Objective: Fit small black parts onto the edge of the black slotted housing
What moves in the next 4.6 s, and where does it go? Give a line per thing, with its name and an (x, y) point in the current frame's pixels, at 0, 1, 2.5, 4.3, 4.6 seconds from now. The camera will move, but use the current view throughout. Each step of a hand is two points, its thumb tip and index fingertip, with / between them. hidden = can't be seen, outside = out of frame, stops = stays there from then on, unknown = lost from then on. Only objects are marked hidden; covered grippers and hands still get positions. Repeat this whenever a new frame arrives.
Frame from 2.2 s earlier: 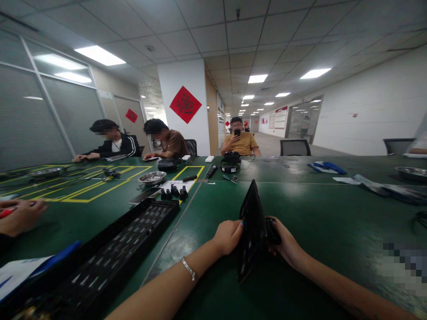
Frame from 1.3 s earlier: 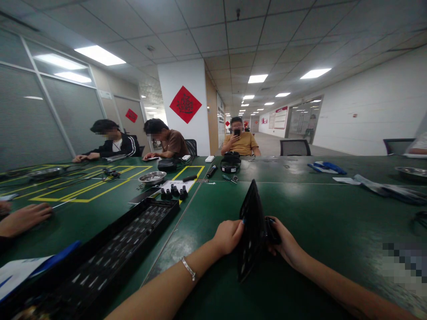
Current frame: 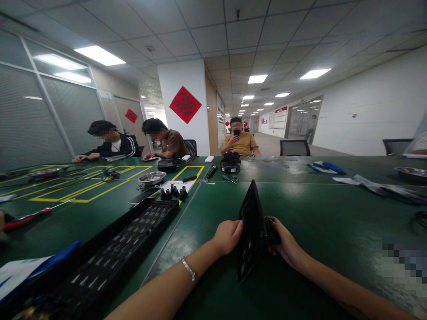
curved black plastic housing panel: (252, 231) (251, 232) (244, 232) (238, 241) (238, 246)
small black block part with white label: (273, 232) (273, 232) (270, 223) (252, 216) (245, 221)
right hand: (270, 221)/(263, 220) (270, 221)/(263, 220) (262, 226)/(266, 203) (248, 226)/(247, 203) (242, 229)/(240, 204)

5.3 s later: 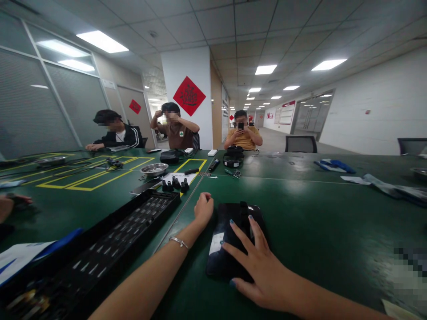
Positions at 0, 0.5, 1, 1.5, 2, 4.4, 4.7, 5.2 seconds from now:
curved black plastic housing panel: (239, 240) (246, 235) (251, 239) (251, 232) (273, 226) (362, 206) stops
small black block part with white label: (245, 218) (245, 218) (245, 218) (251, 213) (271, 207) hidden hidden hidden
left hand: (210, 200)/(210, 197) (206, 194)/(211, 198) (206, 194)/(212, 199) (207, 195)/(213, 199) (209, 199)/(215, 202) (210, 200)/(216, 204) (207, 197)/(212, 202) (205, 196)/(205, 195)
right hand: (238, 284)/(225, 248) (233, 274)/(223, 242) (214, 276)/(209, 245) (222, 263)/(209, 250) (236, 246)/(237, 231) unknown

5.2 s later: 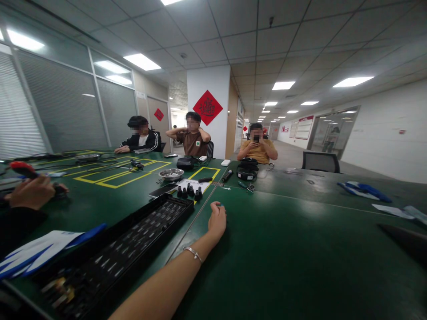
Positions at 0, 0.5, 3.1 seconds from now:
curved black plastic housing panel: (410, 242) (410, 242) (380, 224)
small black block part with white label: hidden (326, 198) (239, 249)

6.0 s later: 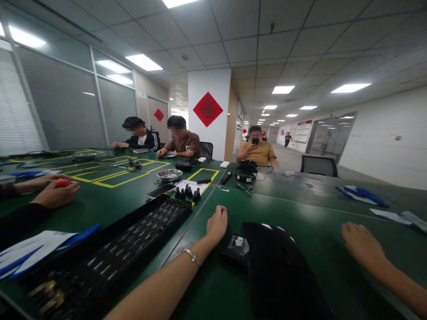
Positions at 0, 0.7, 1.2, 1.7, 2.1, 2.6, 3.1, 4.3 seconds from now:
right hand: (350, 230)/(342, 234) (228, 312)/(225, 284) (237, 269)/(228, 250) (236, 271)/(228, 249) (239, 267)/(229, 248) stops

